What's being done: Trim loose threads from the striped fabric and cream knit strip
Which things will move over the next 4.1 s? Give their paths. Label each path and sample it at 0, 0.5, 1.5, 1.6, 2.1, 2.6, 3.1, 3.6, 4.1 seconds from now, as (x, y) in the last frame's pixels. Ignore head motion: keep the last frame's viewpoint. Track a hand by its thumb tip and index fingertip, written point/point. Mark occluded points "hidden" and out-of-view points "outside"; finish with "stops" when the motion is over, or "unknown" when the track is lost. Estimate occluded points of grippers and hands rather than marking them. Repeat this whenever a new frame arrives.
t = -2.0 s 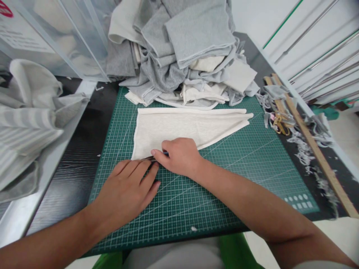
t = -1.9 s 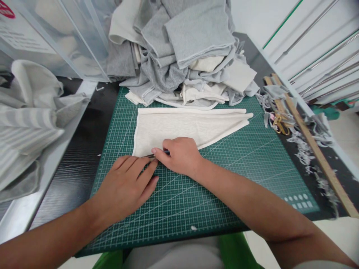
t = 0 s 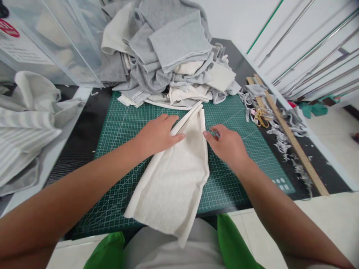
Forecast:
cream knit fabric strip: (175, 173) (180, 163) (160, 92) (159, 92) (160, 92) stops
blue-handled thread snips: (214, 134) (224, 125) (185, 143) (180, 142) (187, 145) (188, 149) (188, 149) (187, 149) (185, 150)
left hand: (182, 137)/(178, 121) (169, 131)/(168, 129) (168, 153)/(172, 148) (167, 152)/(171, 147) (168, 152)/(173, 145) (168, 154)/(173, 150) (167, 157)/(173, 154) stops
right hand: (205, 134)/(209, 133) (208, 124)/(214, 128) (180, 145)/(179, 144) (181, 145)/(178, 144) (185, 147)/(185, 148) (184, 146)/(192, 151) (185, 146)/(193, 151) (184, 146)/(192, 151) (182, 146)/(190, 149)

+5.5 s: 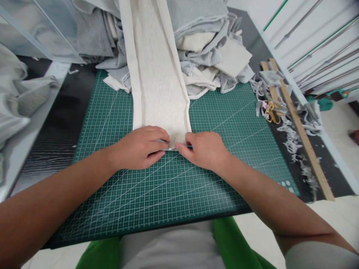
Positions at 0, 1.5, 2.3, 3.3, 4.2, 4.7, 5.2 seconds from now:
blue-handled thread snips: (179, 147) (180, 147) (190, 148) (187, 145) (188, 145) (185, 146) (184, 146)
right hand: (177, 145)/(190, 145) (176, 145)/(191, 147) (188, 154)/(190, 150) (187, 138)/(197, 148) (187, 140)/(197, 147) (184, 142)/(195, 147) (183, 141)/(193, 146)

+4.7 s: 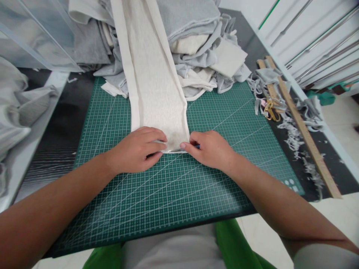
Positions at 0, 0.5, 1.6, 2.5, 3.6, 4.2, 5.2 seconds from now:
right hand: (182, 144)/(194, 148) (182, 144)/(192, 148) (181, 147)/(191, 152) (180, 148)/(190, 152) (180, 145)/(188, 150) stops

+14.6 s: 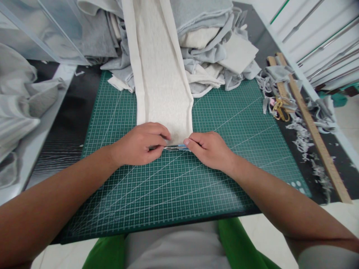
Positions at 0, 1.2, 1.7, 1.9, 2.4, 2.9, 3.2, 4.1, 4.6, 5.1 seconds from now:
left hand: (163, 146)/(168, 150) (163, 148)/(169, 150) (164, 148)/(169, 150) (163, 148)/(168, 150) (161, 148)/(169, 151) (160, 148)/(169, 150) (160, 149)/(169, 150) (161, 149)/(170, 150) (161, 149)/(170, 150) (158, 143)/(163, 143)
right hand: (185, 140)/(195, 152) (187, 139)/(199, 150) (185, 141)/(195, 150) (184, 142)/(190, 150) (183, 143)/(189, 149) (181, 145)/(188, 149) (180, 146)/(187, 150) (177, 152)/(187, 149) (178, 151)/(188, 149) (177, 153)/(188, 149)

